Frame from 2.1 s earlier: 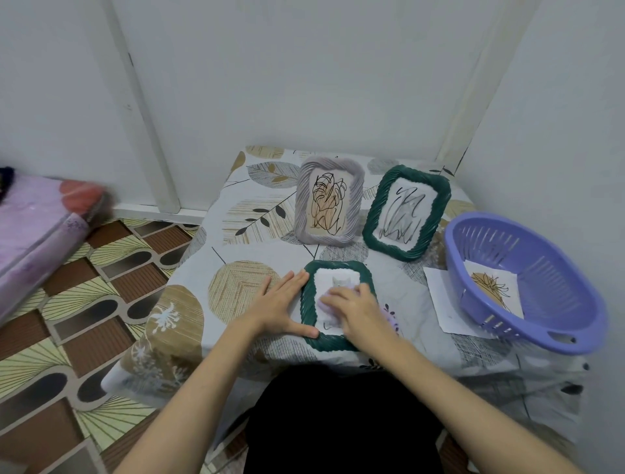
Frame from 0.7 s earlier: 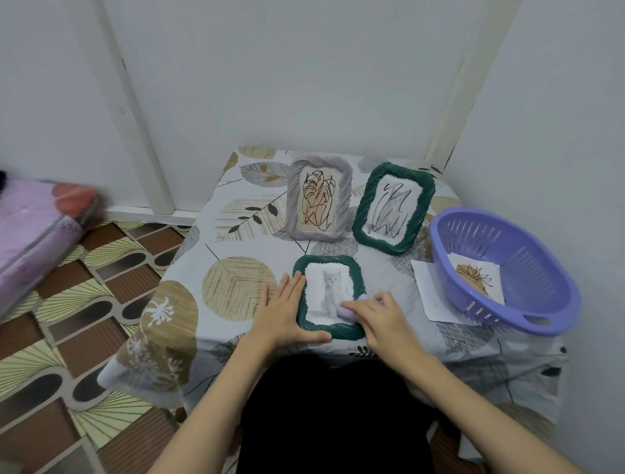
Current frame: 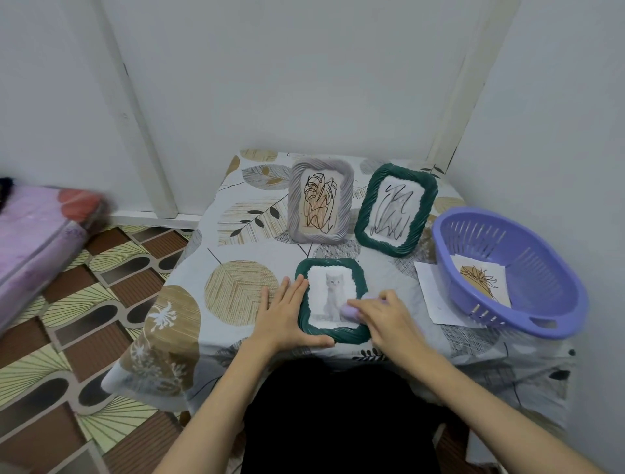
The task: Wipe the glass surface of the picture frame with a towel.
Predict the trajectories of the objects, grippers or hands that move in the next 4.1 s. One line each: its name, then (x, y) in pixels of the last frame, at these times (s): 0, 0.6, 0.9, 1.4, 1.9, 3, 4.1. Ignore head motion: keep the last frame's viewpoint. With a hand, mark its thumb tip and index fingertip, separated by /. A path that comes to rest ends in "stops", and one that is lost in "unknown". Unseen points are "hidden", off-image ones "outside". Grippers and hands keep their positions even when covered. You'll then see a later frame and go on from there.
lilac towel: (352, 312) (349, 278) (332, 311) (327, 320) (350, 311) (313, 273) (329, 313)
right hand: (360, 314)/(349, 304) (359, 284)/(356, 274) (343, 324)/(336, 313) (341, 320)/(327, 322) (362, 314)/(350, 312) (327, 282)/(310, 270) (329, 311)/(322, 311)

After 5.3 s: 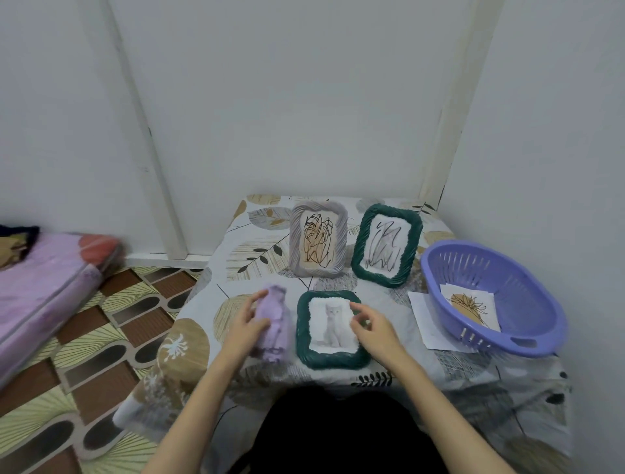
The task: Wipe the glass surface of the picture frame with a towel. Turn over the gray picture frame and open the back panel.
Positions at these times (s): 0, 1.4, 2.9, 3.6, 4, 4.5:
lilac towel: (272, 322) (244, 333) stops
green frame with cat picture: (333, 328) (279, 282) (241, 244) stops
gray picture frame: (317, 238) (317, 238) (317, 238) (323, 255) (336, 266) (350, 302)
white paper with orange print: (317, 239) (317, 239) (317, 239) (324, 256) hidden hidden
left hand: (270, 320)/(273, 292) (257, 280)/(243, 236) (269, 231)/(264, 206) (300, 251)/(295, 228) (331, 271)/(329, 249) (327, 261)/(316, 238)
right hand: (352, 319)/(350, 302) (292, 272)/(290, 243) (307, 225)/(304, 214) (341, 239)/(347, 214) (330, 231)/(339, 211) (386, 268)/(372, 245)

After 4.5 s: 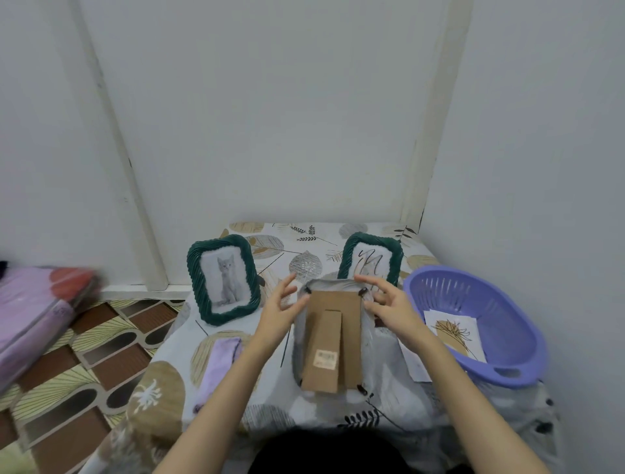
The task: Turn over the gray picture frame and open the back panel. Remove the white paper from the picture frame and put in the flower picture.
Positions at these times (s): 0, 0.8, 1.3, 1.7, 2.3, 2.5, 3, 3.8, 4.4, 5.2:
gray picture frame: (333, 337) (330, 373) (331, 373) (331, 369) (330, 368) (329, 362) (330, 363) (341, 364) stops
brown cardboard back panel: (333, 340) (330, 369) (330, 367) (330, 364) (329, 364) (329, 364) (329, 364) (333, 348) (321, 335) (275, 364)
left hand: (308, 296)/(297, 272) (305, 326)/(303, 315) (308, 323)/(307, 322) (306, 325)/(305, 320) (316, 422)/(310, 395) (318, 413)/(308, 391) (319, 414)/(313, 396) (332, 359)/(324, 356) (312, 346)/(296, 316) (277, 367)/(267, 342)
right hand: (368, 301)/(353, 277) (345, 327)/(344, 320) (344, 324)/(345, 326) (353, 328)/(352, 323) (351, 425)/(355, 393) (355, 404)/(354, 383) (351, 406)/(349, 398) (339, 358)/(344, 363) (339, 343)/(338, 346) (387, 365)/(388, 359)

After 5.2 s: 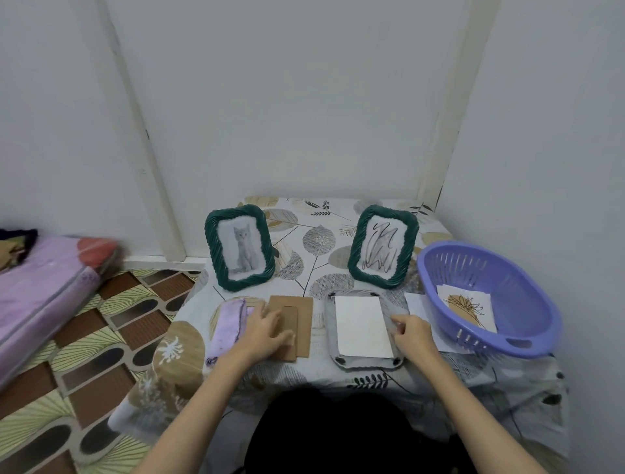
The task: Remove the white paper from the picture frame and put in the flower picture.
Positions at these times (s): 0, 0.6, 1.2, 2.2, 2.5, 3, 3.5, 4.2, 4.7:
white paper with orange print: (362, 326) (356, 320) (359, 319) (439, 314) (445, 320) (430, 323) stops
flower picture: (466, 308) (466, 308) (466, 308) (466, 308) (466, 308) (466, 308) (474, 307) (448, 267) (366, 280)
left hand: (291, 330)/(281, 307) (335, 329)/(325, 320) (336, 318)/(329, 312) (411, 329)/(401, 301) (436, 333)/(421, 303) (434, 275)/(429, 265) (443, 292)/(433, 271) (416, 244)/(443, 255) (350, 294)/(337, 259)
right hand: (397, 333)/(398, 328) (361, 331)/(372, 327) (366, 332)/(374, 324) (469, 302)/(459, 276) (460, 309)/(450, 282) (462, 300)/(455, 282) (485, 325)/(507, 305) (426, 292)/(435, 268) (383, 302)/(379, 287)

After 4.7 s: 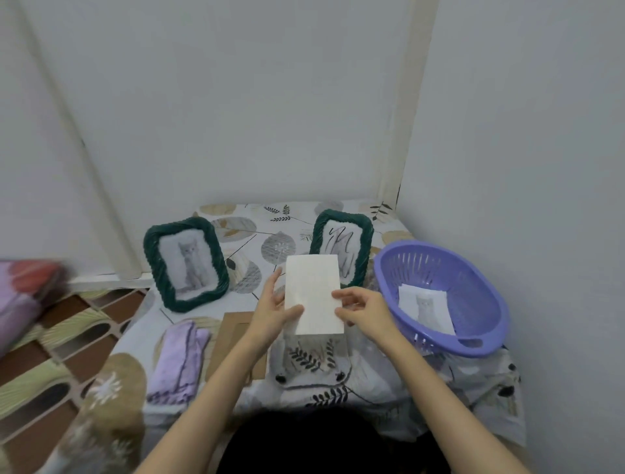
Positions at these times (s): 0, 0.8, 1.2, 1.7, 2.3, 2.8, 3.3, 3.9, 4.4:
brown cardboard back panel: (236, 344) (236, 344) (236, 344) (236, 344) (243, 348) (238, 336) (294, 303) (305, 335) (307, 341)
flower picture: (313, 294) (303, 337) (302, 344) (298, 342) (293, 350) (293, 350) (293, 350) hidden hidden
left hand: (302, 307)/(288, 271) (294, 349)/(294, 316) (295, 359)/(294, 328) (293, 368)/(289, 322) (270, 330)/(243, 306) (246, 340)/(222, 331) (292, 311)/(284, 281) (298, 346)/(287, 311) (297, 355)/(291, 322)
right hand: (337, 312)/(333, 297) (337, 346)/(329, 332) (329, 360)/(325, 344) (321, 343)/(324, 318) (326, 336)/(333, 312) (330, 345)/(342, 328) (305, 317)/(312, 291) (313, 351)/(320, 344) (329, 361)/(332, 338)

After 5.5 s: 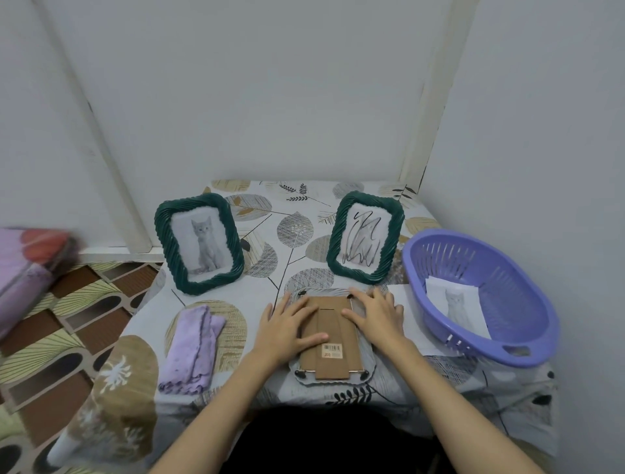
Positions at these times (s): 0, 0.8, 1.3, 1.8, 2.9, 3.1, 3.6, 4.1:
left hand: (328, 338)/(318, 301) (315, 307)/(308, 293) (321, 310)/(312, 290) (340, 365)/(326, 326) (333, 357)/(325, 325) (330, 352)/(325, 324) (308, 376)/(308, 340) (300, 343)/(292, 318)
right hand: (342, 306)/(352, 283) (344, 305)/(352, 284) (349, 307)/(359, 283) (358, 375)/(356, 357) (356, 361)/(358, 361) (354, 341)/(351, 325) (333, 361)/(335, 332) (338, 350)/(350, 311)

